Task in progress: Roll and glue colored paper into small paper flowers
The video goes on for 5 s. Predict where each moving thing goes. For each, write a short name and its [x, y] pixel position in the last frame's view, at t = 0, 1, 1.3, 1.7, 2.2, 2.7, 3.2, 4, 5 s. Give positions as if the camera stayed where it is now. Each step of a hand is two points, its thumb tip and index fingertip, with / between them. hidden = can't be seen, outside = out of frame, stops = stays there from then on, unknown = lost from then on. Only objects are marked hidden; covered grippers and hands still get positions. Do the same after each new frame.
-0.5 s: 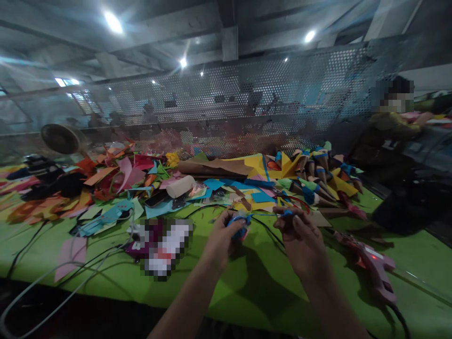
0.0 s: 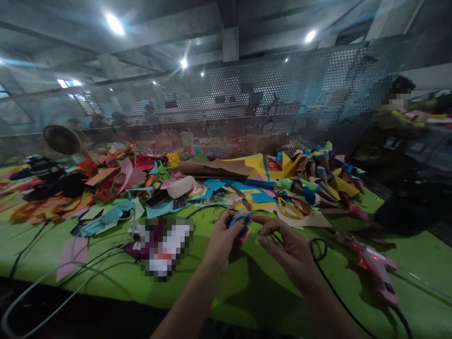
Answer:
blue ribbon bundle: [239, 223] [239, 228] [239, 228] [242, 227] [227, 219] [204, 242] stops
small blue ribbon piece: hidden hidden hidden hidden [269, 227] [277, 222] [272, 224] [261, 220] [249, 216]
left hand: [250, 216]/[240, 218] [245, 213]/[243, 215] [243, 213]/[243, 216] [249, 216]/[251, 219] [234, 209]/[235, 213] [248, 221]/[254, 213] [252, 226]/[257, 225] [250, 217]/[250, 220] [249, 214]/[246, 218]
right hand: [260, 237]/[263, 237] [266, 230]/[270, 235] [258, 234]/[262, 237] [262, 231]/[264, 234] [279, 220]/[278, 223] [284, 219]/[279, 219] [279, 221]/[273, 223] [272, 224]/[263, 217] [261, 233]/[251, 216]

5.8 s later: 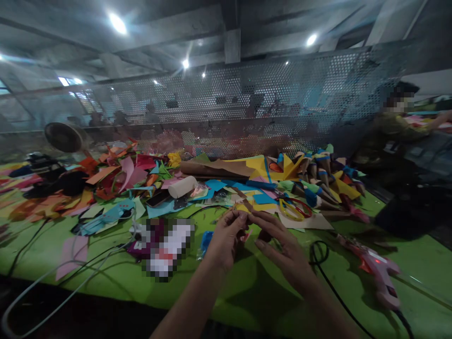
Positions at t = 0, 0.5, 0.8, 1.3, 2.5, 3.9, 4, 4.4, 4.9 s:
small blue ribbon piece: hidden hidden hidden [248, 215] hidden hidden hidden [237, 219] [249, 223]
left hand: [250, 213]/[245, 217] [252, 215]/[249, 217] [251, 216]/[248, 219] [248, 213]/[244, 216] [234, 209]/[234, 223] [237, 213]/[232, 220] [239, 214]/[232, 221] [247, 219]/[238, 216] [247, 218]/[240, 228]
right hand: [256, 240]/[249, 217] [259, 239]/[251, 219] [258, 239]/[250, 220] [260, 235]/[253, 217] [267, 231]/[259, 218] [268, 232]/[260, 219] [267, 231]/[259, 219] [267, 231]/[259, 219] [261, 233]/[256, 221]

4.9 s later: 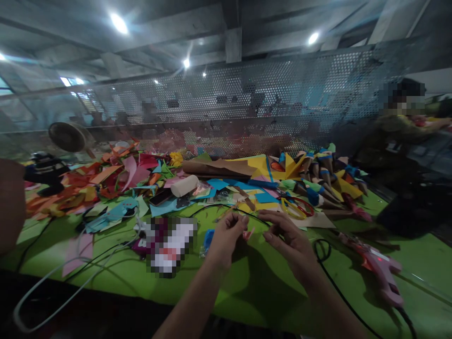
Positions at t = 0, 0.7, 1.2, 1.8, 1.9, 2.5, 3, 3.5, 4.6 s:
pink swirl paper cone: [245, 235] [245, 235] [244, 239] [237, 206] [235, 199] [228, 196] [235, 201] [241, 205] [247, 211]
small blue ribbon piece: [252, 220] [269, 226] [274, 226] [271, 210] [261, 200] hidden hidden [266, 192] hidden
left hand: [250, 216]/[243, 226] [246, 213]/[245, 222] [244, 247]/[237, 238] [249, 212]/[241, 203] [249, 205]/[244, 199] [243, 202]/[236, 198] [248, 209]/[240, 201] [253, 215]/[245, 205] [259, 225]/[256, 210]
right hand: [264, 231]/[259, 219] [269, 227]/[263, 226] [270, 227]/[273, 223] [268, 212]/[271, 205] [262, 203]/[265, 194] [261, 194]/[265, 191] [261, 194]/[267, 191] [271, 187]/[268, 192] [263, 192]/[263, 190]

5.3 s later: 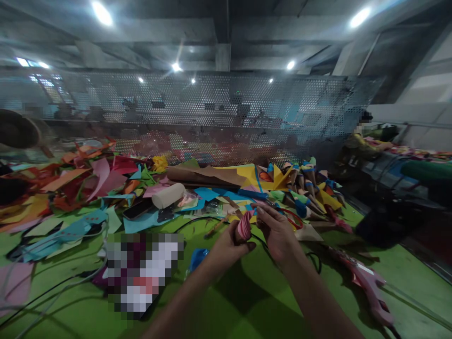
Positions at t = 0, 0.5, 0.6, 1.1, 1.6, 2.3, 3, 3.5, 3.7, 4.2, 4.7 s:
left hand: [259, 246]/[252, 224] [259, 244]/[253, 222] [260, 244]/[253, 222] [261, 243]/[254, 223] [259, 252]/[257, 237] [260, 247]/[253, 223] [258, 246]/[253, 221] [260, 250]/[257, 230] [260, 247]/[254, 226] [259, 246]/[255, 223] [257, 245]/[254, 233]

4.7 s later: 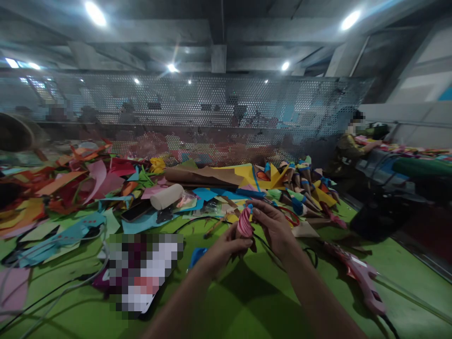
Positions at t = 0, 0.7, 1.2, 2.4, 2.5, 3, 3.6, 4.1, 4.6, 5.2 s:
blue ribbon bundle: [198, 256] [198, 256] [198, 256] [198, 256] [198, 256] [200, 255] [203, 253] [227, 219] [229, 223] [228, 222]
pink swirl paper cone: [244, 226] [245, 228] [244, 227] [247, 228] [246, 226] [245, 239] stops
left hand: [255, 242]/[252, 230] [257, 246]/[253, 229] [257, 244]/[251, 224] [257, 241]/[252, 232] [256, 241]/[250, 234] [241, 244]/[227, 238] [199, 261]/[203, 239] [233, 219]/[228, 212] [227, 217]/[221, 218] [231, 219]/[224, 217]
right hand: [252, 210]/[249, 203] [253, 209]/[250, 207] [250, 209]/[252, 208] [252, 209]/[250, 206] [254, 206]/[252, 198] [261, 204]/[258, 201] [250, 212]/[248, 207] [239, 221]/[237, 213] [237, 223]/[236, 218] [242, 216]/[243, 215]

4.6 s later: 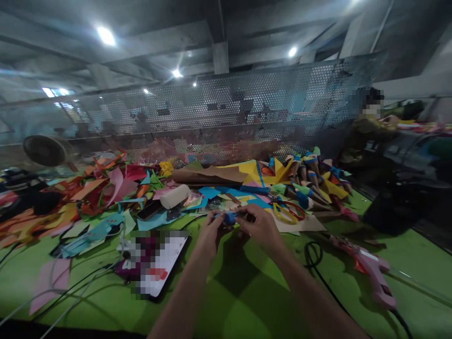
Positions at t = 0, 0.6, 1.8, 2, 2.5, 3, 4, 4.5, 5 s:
left hand: [227, 213]/[222, 215] [230, 215]/[225, 213] [231, 216]/[227, 215] [232, 217]/[229, 217] [233, 219]/[230, 217] [237, 226]/[230, 220] [233, 221]/[225, 219] [233, 222]/[223, 219] [237, 224]/[226, 220]

